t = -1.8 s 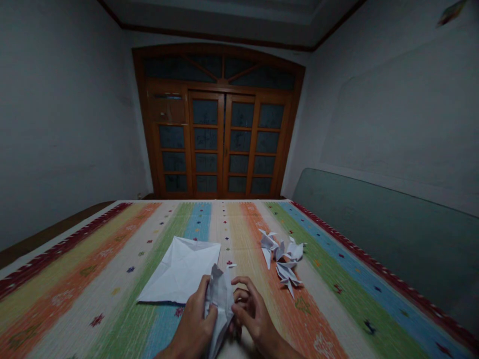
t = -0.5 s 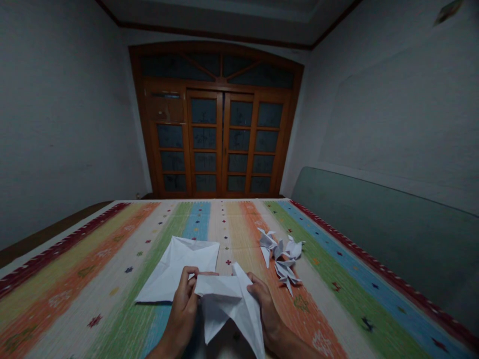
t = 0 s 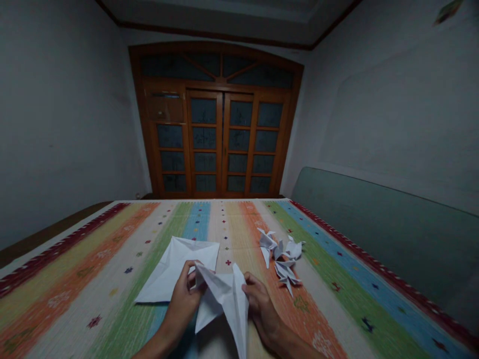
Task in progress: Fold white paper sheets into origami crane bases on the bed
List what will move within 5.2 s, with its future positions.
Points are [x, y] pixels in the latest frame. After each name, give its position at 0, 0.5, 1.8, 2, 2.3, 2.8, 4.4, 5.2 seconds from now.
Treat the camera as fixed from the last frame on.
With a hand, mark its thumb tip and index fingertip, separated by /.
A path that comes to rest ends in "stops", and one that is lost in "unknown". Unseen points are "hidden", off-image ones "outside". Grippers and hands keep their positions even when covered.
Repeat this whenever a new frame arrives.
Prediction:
white origami paper: [225, 297] [216, 297] [213, 289] [213, 286] [212, 289] [215, 301] [211, 268] [186, 270]
right hand: [241, 288]/[242, 287] [240, 286]/[236, 287] [244, 281]/[242, 289] [243, 279]/[242, 288] [235, 295]/[235, 273] [235, 299]/[234, 276] [244, 270]/[251, 261] [239, 282]/[240, 271]

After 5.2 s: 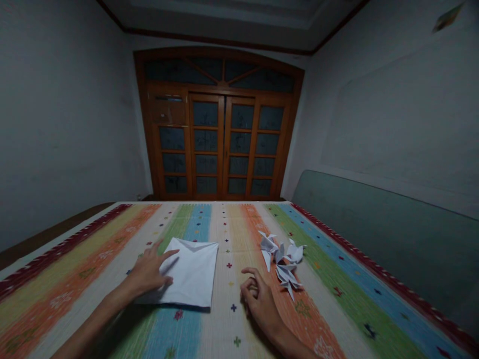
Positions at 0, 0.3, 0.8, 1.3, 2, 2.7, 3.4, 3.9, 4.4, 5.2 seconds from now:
white origami crane paper: [268, 247] [268, 247] [268, 247] [268, 247] [264, 248] [246, 258] [242, 271] [231, 292] [227, 306] [227, 310]
left hand: [169, 277]/[179, 252] [202, 280]/[203, 260] [204, 288]/[203, 264] [202, 284]/[201, 262] [195, 280]/[201, 277] [200, 280]/[206, 282] [220, 304]/[230, 307] [225, 301]/[220, 284] [225, 313]/[229, 300] [220, 300]/[226, 298]
right hand: [240, 286]/[241, 274] [240, 286]/[239, 278] [240, 288]/[237, 283] [249, 280]/[251, 263] [251, 278]/[248, 268] [247, 282]/[240, 279] [247, 264]/[246, 265] [243, 295]/[235, 294] [236, 310]/[228, 303] [235, 297]/[233, 305]

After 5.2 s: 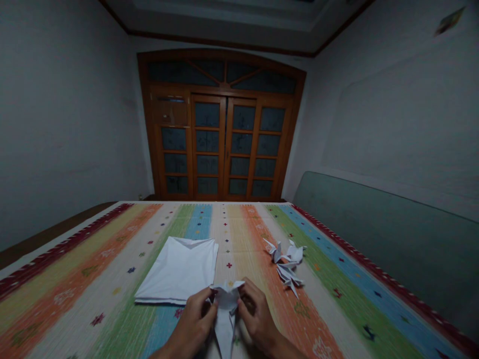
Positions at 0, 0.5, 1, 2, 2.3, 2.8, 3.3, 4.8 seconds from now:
white origami crane paper: [226, 309] [229, 306] [228, 310] [229, 304] [226, 303] [227, 308] [230, 300] [223, 303]
right hand: [234, 296]/[233, 304] [226, 307]/[230, 297] [235, 307]/[233, 299] [244, 302]/[239, 306] [246, 303]/[237, 306] [238, 298]/[237, 295] [237, 291]/[236, 283] [232, 299]/[228, 296]

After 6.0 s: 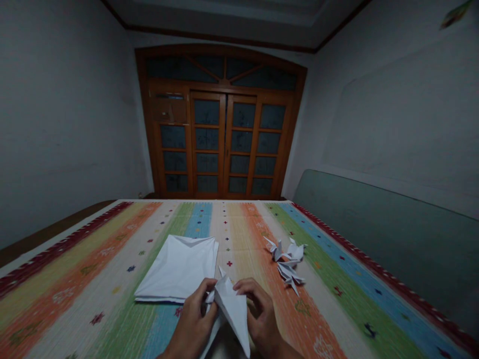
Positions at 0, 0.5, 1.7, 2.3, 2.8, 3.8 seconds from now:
white origami crane paper: [231, 307] [223, 312] [238, 321] [232, 311] [221, 308] [224, 278]
left hand: [223, 298]/[225, 291] [219, 303]/[216, 278] [212, 329]/[224, 298] [201, 296]/[210, 289] [200, 285]/[206, 283] [200, 260]/[194, 279]
right hand: [240, 302]/[238, 300] [236, 315]/[236, 302] [240, 307]/[235, 299] [237, 309]/[234, 288] [241, 301]/[242, 272] [255, 269]/[249, 278]

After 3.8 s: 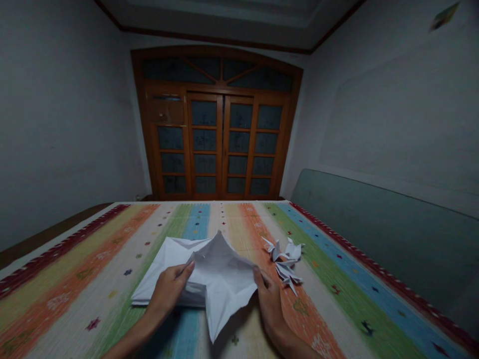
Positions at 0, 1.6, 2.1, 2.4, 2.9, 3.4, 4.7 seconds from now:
white origami crane paper: [222, 279] [212, 282] [197, 272] [186, 274] [180, 274] [180, 276] [182, 269]
left hand: [198, 261]/[192, 281] [190, 296]/[200, 264] unknown
right hand: [253, 269]/[247, 279] [241, 278]/[235, 268] [228, 295]/[225, 273] [220, 301]/[215, 277] [216, 299]/[208, 288] [205, 289]/[197, 279] [208, 262]/[211, 247]

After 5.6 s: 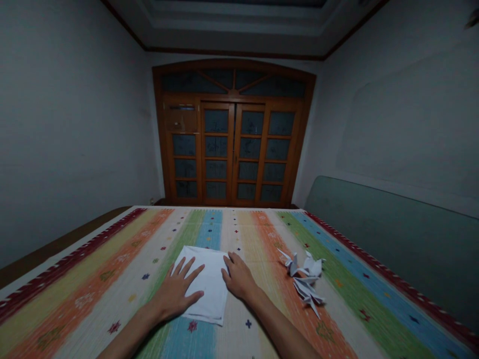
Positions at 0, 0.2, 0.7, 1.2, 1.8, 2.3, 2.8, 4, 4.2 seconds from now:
white paper crane: [293, 266] [293, 266] [293, 266] [283, 263] [272, 259] [240, 267] [224, 288] [229, 316] [231, 312]
left hand: [202, 293]/[204, 266] [202, 293]/[204, 266] [201, 294]/[204, 268] [202, 293]/[204, 268] [201, 293]/[203, 269] [198, 290]/[202, 271] [221, 311]/[225, 283] [218, 321]/[231, 324] [216, 312]/[226, 295]
right hand: [223, 270]/[224, 258] [224, 270]/[222, 260] [253, 252]/[246, 244] unknown

